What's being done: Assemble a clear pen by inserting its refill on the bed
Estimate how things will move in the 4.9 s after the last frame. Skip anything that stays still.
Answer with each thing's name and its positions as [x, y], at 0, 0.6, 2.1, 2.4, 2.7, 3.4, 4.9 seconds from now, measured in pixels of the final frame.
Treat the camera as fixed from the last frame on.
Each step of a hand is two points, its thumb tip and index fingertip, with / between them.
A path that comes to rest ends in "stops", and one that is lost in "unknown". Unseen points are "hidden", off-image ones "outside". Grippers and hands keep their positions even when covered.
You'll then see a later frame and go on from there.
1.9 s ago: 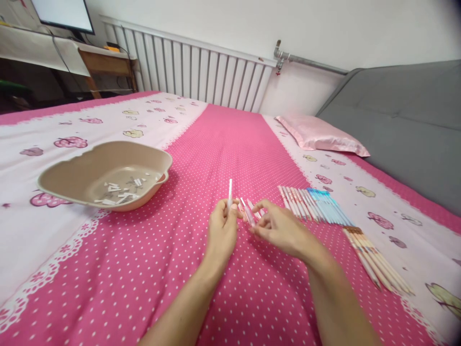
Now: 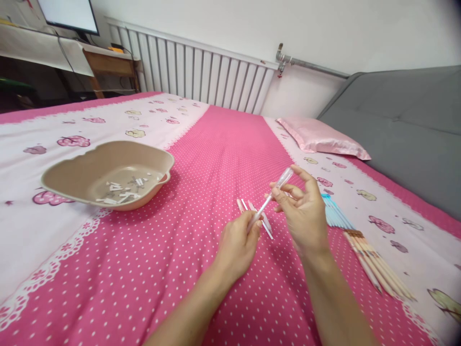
clear pen barrel: [278, 186] [271, 190] [262, 196] stops
left hand: [260, 221]/[263, 230] [259, 220]/[261, 229] [259, 217]/[260, 226] [259, 218]/[261, 226] [259, 218]/[261, 226] [260, 219]/[262, 224] [262, 217]/[272, 226]
right hand: [278, 189]/[293, 167] [271, 192]/[286, 169] [260, 200]/[263, 179] [259, 200]/[261, 182] [260, 199]/[260, 183] [260, 200]/[260, 183] [264, 197]/[262, 184]

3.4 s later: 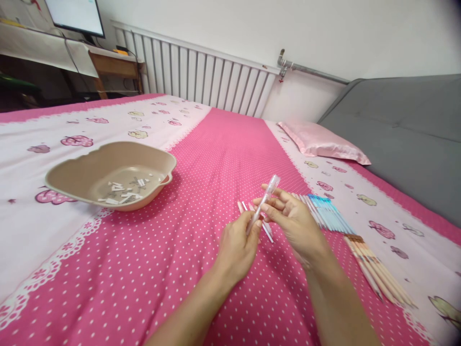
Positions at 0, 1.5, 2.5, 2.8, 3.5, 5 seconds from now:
left hand: [261, 221]/[263, 226] [264, 220]/[274, 229] [265, 220]/[270, 237] [264, 220]/[274, 226] stops

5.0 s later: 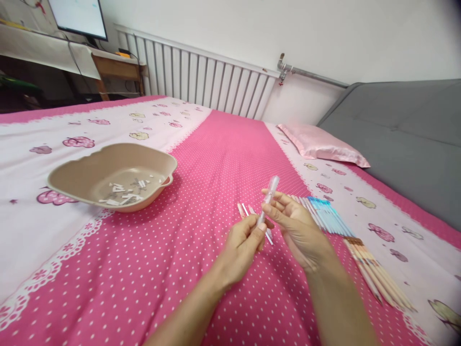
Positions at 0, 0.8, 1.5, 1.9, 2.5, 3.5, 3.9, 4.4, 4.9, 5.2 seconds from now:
clear pen barrel: [267, 205] [265, 205] [263, 203] [264, 204] [262, 204] [261, 203] [262, 203] [258, 207] [235, 201] [214, 200]
left hand: [265, 222]/[274, 231] [265, 223]/[274, 231] [263, 221]/[266, 238] [264, 222]/[272, 232] [263, 220]/[271, 233] [262, 218]/[269, 234] [266, 220]/[269, 239] [267, 223]/[271, 236] [251, 212]/[251, 215] [233, 207]/[233, 216]
right hand: [264, 204]/[265, 193] [264, 207]/[266, 192] [266, 204]/[262, 191] [263, 205]/[265, 192] [263, 205]/[263, 193] [263, 206]/[262, 192] [263, 205]/[263, 193] [258, 210]/[260, 196] [253, 210]/[257, 196] [236, 227]/[240, 212]

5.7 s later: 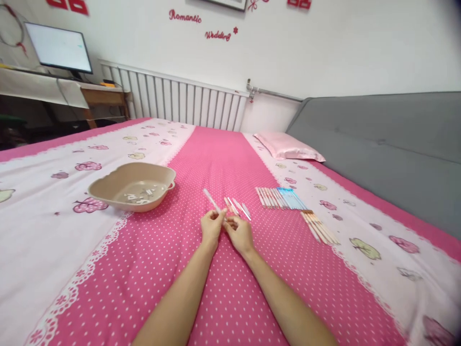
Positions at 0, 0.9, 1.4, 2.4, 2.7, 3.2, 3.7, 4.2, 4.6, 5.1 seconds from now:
clear pen barrel: [214, 203] [312, 233] [308, 235] [311, 237] [313, 239] [312, 238] [310, 229] stops
left hand: [227, 209]/[223, 216] [202, 312]/[204, 270] [201, 314]/[205, 272] [202, 313]/[204, 272] [202, 312]/[204, 272] [202, 314]/[204, 273] stops
right hand: [224, 221]/[223, 220] [320, 251]/[317, 250] [324, 244]/[325, 243] [332, 244]/[331, 245] [327, 253]/[325, 257] [325, 254]/[323, 255] [323, 244]/[321, 244] stops

